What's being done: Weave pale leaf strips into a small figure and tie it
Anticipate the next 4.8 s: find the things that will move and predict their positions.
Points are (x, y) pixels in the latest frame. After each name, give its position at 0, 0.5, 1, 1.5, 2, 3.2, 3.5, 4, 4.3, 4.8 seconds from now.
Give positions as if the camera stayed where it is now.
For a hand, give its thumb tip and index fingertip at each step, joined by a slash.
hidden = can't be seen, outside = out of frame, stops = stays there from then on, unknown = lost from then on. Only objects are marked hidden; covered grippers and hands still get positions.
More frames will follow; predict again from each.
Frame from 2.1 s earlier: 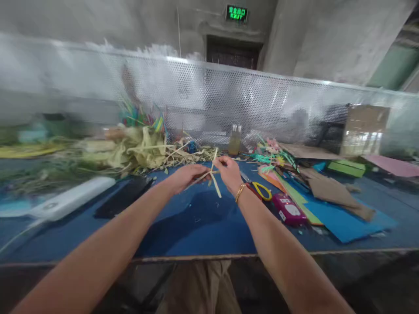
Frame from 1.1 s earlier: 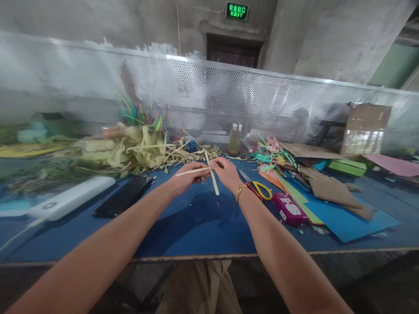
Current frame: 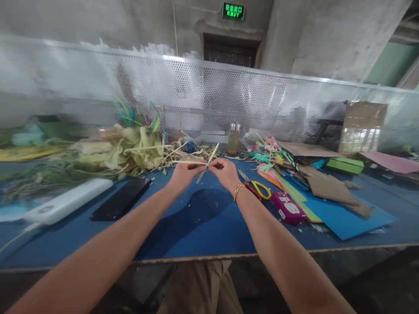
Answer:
left hand: (208, 168)/(206, 163) (205, 165)/(203, 165) (206, 170)/(204, 168) (208, 168)/(207, 167) (211, 175)/(209, 175) (208, 174)/(207, 171) (208, 170)/(206, 168) (206, 165)/(206, 165) (208, 166)/(205, 170) (209, 169)/(206, 169)
right hand: (208, 167)/(210, 169) (206, 167)/(206, 167) (208, 164)/(209, 162) (211, 160)/(214, 164) (222, 154)/(223, 157) (218, 155)/(220, 158) (230, 150)/(229, 154) (208, 164)/(209, 163) (206, 165)/(208, 166) (206, 163)/(210, 169)

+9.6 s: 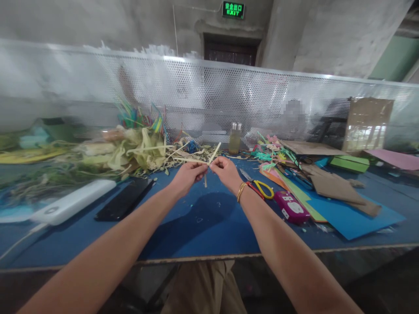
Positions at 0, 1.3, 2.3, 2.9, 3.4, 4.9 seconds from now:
left hand: (210, 168)/(208, 171) (209, 167)/(206, 169) (204, 163)/(202, 166) (208, 168)/(205, 169) (209, 168)/(205, 169) (198, 168)/(200, 168)

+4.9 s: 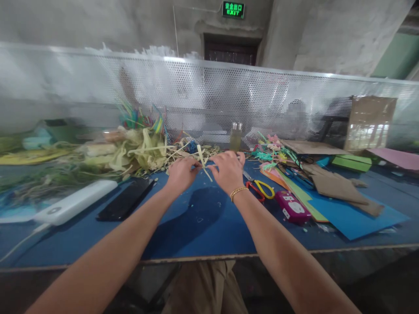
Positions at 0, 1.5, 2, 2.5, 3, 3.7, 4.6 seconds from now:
left hand: (199, 168)/(200, 168) (209, 166)/(208, 165) (203, 164)/(202, 163) (197, 165)/(201, 164) (201, 164)/(203, 155) (207, 166)/(210, 164) (205, 164)/(206, 159)
right hand: (211, 164)/(210, 162) (211, 165)/(211, 169) (213, 163)/(215, 163) (207, 168)/(209, 167) (212, 170)/(209, 175) (212, 165)/(212, 172) (209, 165)/(209, 169)

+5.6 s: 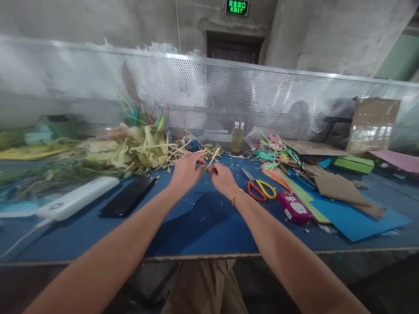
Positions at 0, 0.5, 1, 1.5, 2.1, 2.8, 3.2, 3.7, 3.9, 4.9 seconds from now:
pale woven leaf-strip figure: (208, 166) (209, 163) (213, 159) (210, 157) (206, 159) (209, 162) (213, 161) (214, 162) (222, 157) (210, 162)
left hand: (204, 166)/(211, 154) (202, 159)/(200, 147) (185, 152)/(184, 145) (205, 159)/(205, 152) (206, 160)/(207, 161) (211, 166)/(208, 164) (210, 166)/(209, 164) (208, 165)/(209, 166) (207, 164)/(206, 166) (209, 166)/(212, 161)
right hand: (212, 171)/(209, 175) (212, 167)/(212, 172) (215, 160)/(214, 165) (211, 161)/(210, 164) (218, 157)/(218, 159) (210, 164)/(211, 167) (212, 161)/(214, 166) (211, 162)/(213, 165) (219, 157)/(222, 160) (210, 164)/(212, 164)

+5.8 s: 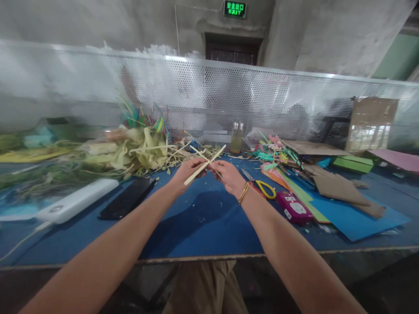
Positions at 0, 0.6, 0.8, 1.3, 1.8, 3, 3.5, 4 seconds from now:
pale woven leaf-strip figure: (209, 161) (209, 160) (210, 161) (204, 160) (206, 159) (201, 156) (204, 157) (207, 160)
left hand: (210, 166)/(211, 166) (208, 162)/(206, 158) (211, 165)/(210, 159) (207, 160)/(204, 157) (208, 161)/(207, 159) stops
right hand: (209, 164)/(211, 168) (209, 165)/(209, 166) (208, 164)/(208, 165) (204, 169)/(205, 170) (207, 168)/(207, 170) (219, 156)/(218, 157) (209, 165)/(207, 164) (209, 164)/(207, 165)

